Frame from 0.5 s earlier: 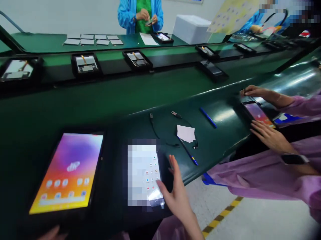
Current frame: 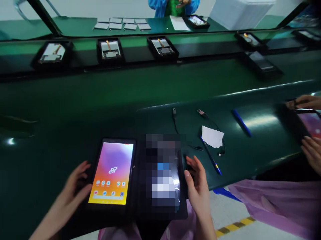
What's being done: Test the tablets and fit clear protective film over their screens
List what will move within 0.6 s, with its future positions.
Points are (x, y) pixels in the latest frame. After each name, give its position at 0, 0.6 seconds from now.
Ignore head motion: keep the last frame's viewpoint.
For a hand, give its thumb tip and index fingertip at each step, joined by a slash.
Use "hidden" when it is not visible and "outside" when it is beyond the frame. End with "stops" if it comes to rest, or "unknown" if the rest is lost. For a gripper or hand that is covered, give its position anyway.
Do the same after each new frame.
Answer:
black tablet with lit screen: (107, 168) (117, 178)

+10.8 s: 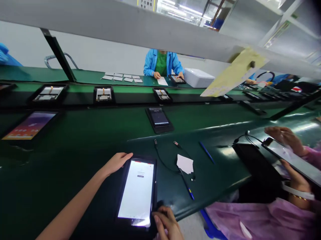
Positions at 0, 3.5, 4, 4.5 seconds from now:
black tablet with lit screen: (137, 192) (160, 208) (151, 204) (143, 201)
clear protective film: (137, 191) (111, 211) (125, 203) (135, 198)
left hand: (133, 152)/(131, 159) (133, 158)/(125, 164) unknown

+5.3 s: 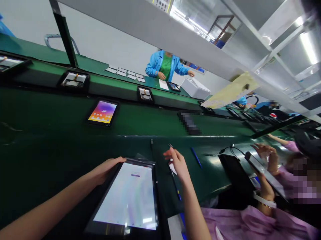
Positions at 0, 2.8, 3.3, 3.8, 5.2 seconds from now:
black tablet with lit screen: (128, 197) (142, 217) (142, 205) (145, 201) (142, 208)
clear protective film: (129, 191) (142, 209) (142, 197) (145, 192) (141, 198)
left hand: (129, 158)/(129, 166) (133, 167)/(132, 171) (132, 157)/(126, 156) (127, 159)/(128, 154) (125, 161)/(119, 167)
right hand: (169, 145)/(164, 152) (160, 162)/(160, 167) (162, 156)/(162, 159) (166, 162)/(166, 164) (159, 163)/(159, 165)

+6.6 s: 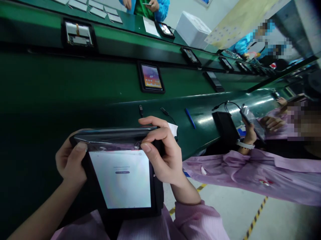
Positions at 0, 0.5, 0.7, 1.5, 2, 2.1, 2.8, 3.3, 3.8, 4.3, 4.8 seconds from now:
black tablet with lit screen: (123, 177) (125, 179) (127, 180) (131, 181) (132, 181) (133, 181) (137, 174) (139, 170) (139, 170) (137, 171) (135, 169)
clear protective film: (122, 168) (124, 170) (126, 172) (133, 171) (134, 171) (135, 171) (139, 167) (140, 164) (140, 165) (138, 166) (136, 165)
left hand: (88, 142)/(88, 138) (88, 149)/(89, 136) (91, 154)/(90, 139) (103, 154)/(100, 141) (108, 156)/(108, 139) (109, 156)/(109, 139) (125, 141)/(124, 135) (130, 134)/(128, 128) (133, 129)/(129, 115) (130, 125)/(126, 112) (127, 119)/(123, 110)
right hand: (142, 146)/(144, 148) (152, 152)/(152, 152) (156, 150)/(156, 150) (160, 142)/(160, 142) (161, 140)/(161, 141) (162, 139)/(161, 140) (163, 131)/(163, 134) (163, 127)/(162, 132) (162, 126)/(160, 130) (159, 125)/(158, 129) (154, 125)/(154, 128)

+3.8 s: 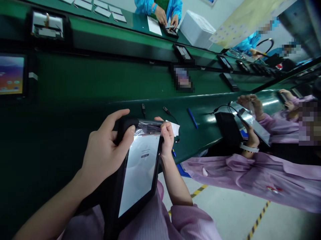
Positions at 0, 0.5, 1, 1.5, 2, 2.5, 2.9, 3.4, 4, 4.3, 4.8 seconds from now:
black tablet with lit screen: (139, 171) (137, 171) (135, 170) (132, 169) (132, 168) (126, 162) (118, 157) stops
clear protective film: (140, 166) (138, 167) (136, 165) (133, 164) (132, 162) (126, 157) (118, 155) stops
left hand: (134, 129)/(130, 114) (130, 125)/(126, 111) (128, 119)/(123, 109) (125, 117)/(124, 112) (124, 118)/(125, 117) (116, 122)/(117, 117) (102, 120)/(105, 117) (100, 121)/(99, 116) (80, 80)/(87, 85) (83, 89)/(89, 89) (85, 95)/(87, 95)
right hand: (163, 126)/(162, 130) (160, 125)/(159, 128) (155, 125)/(155, 128) (152, 125)/(152, 129) (151, 125)/(151, 130) (149, 135)/(142, 136) (160, 151)/(153, 158) (134, 185)/(129, 188) (148, 164)/(145, 164) (137, 170)/(133, 170) (137, 140)/(138, 131)

